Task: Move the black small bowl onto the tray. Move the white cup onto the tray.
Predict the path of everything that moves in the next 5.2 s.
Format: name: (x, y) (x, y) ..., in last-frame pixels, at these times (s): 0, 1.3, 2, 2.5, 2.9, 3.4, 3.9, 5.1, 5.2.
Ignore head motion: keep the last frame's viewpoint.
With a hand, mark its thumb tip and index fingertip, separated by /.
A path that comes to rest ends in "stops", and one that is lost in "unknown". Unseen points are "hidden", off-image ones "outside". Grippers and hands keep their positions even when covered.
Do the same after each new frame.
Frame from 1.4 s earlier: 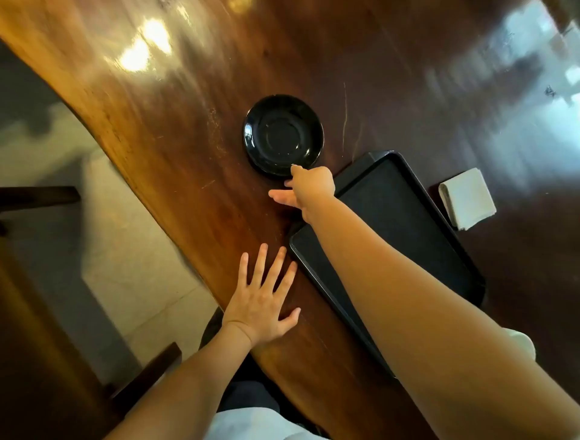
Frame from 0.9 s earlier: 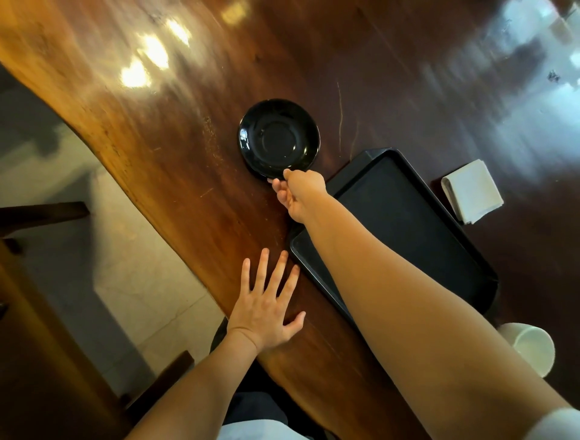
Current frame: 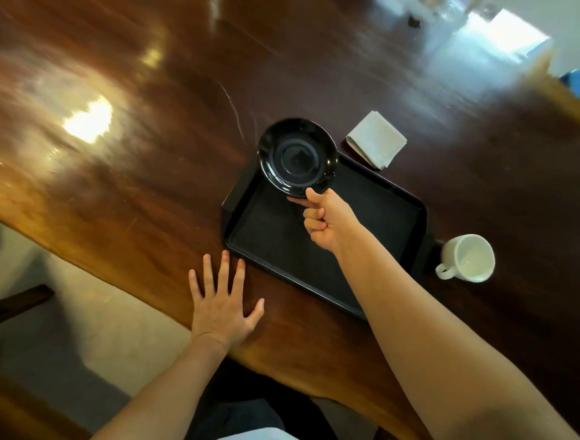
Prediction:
small black bowl: (298, 157) (303, 171) stops
white cup: (469, 258) (469, 258) (469, 258) (469, 258) (472, 258) (473, 254) (441, 225) (392, 213) (392, 213)
left hand: (261, 300)/(238, 263) (263, 301)/(237, 265) (326, 339)/(293, 293) (325, 333)/(293, 293) (325, 333)/(293, 293) (327, 333)/(294, 293) (328, 334)/(295, 293) stops
right hand: (308, 196)/(302, 191) (353, 226)/(341, 231) (456, 295)/(435, 294) (454, 274)/(440, 275) (452, 270)/(437, 270) (453, 273)/(439, 273) (425, 253)/(410, 254) (425, 206)/(422, 207) (416, 183)/(414, 185)

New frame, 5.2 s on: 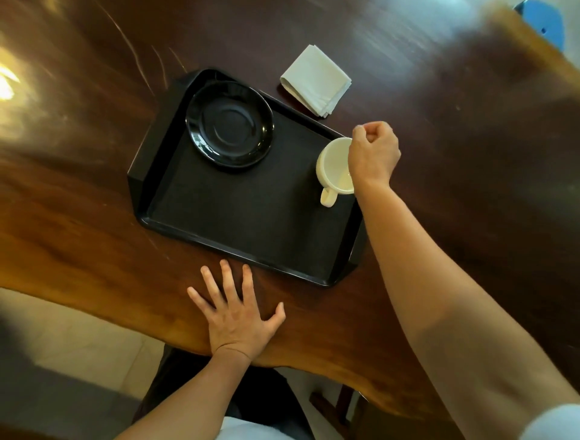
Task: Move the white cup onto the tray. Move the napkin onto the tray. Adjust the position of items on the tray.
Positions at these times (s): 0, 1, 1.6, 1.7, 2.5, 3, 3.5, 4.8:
white cup: (338, 167) (338, 167) (338, 167) (338, 167) (338, 167) (338, 167) (338, 167) (363, 164)
folded white napkin: (315, 81) (315, 77) (319, 82) (317, 79) (279, 188) (267, 220) (262, 224) (262, 224)
right hand: (360, 129)/(357, 132) (320, 101)/(328, 98) (326, 98)/(333, 98) (322, 98)/(329, 91) (279, 230)/(289, 200) (266, 248)/(277, 228) (326, 220)/(328, 216) (346, 197)/(347, 193)

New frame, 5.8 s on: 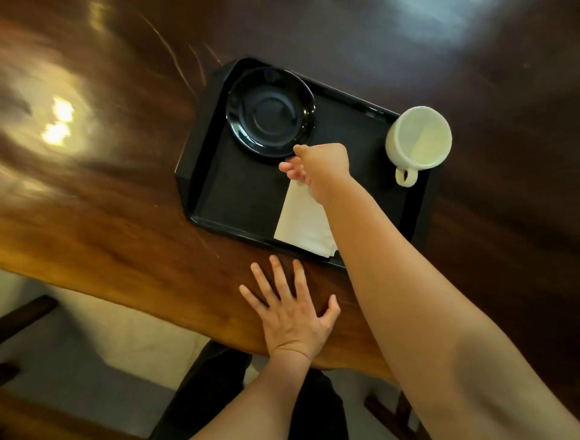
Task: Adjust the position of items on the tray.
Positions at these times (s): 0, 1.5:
folded white napkin: (306, 220) (330, 202)
right hand: (296, 154)/(295, 158) (360, 209)/(365, 202)

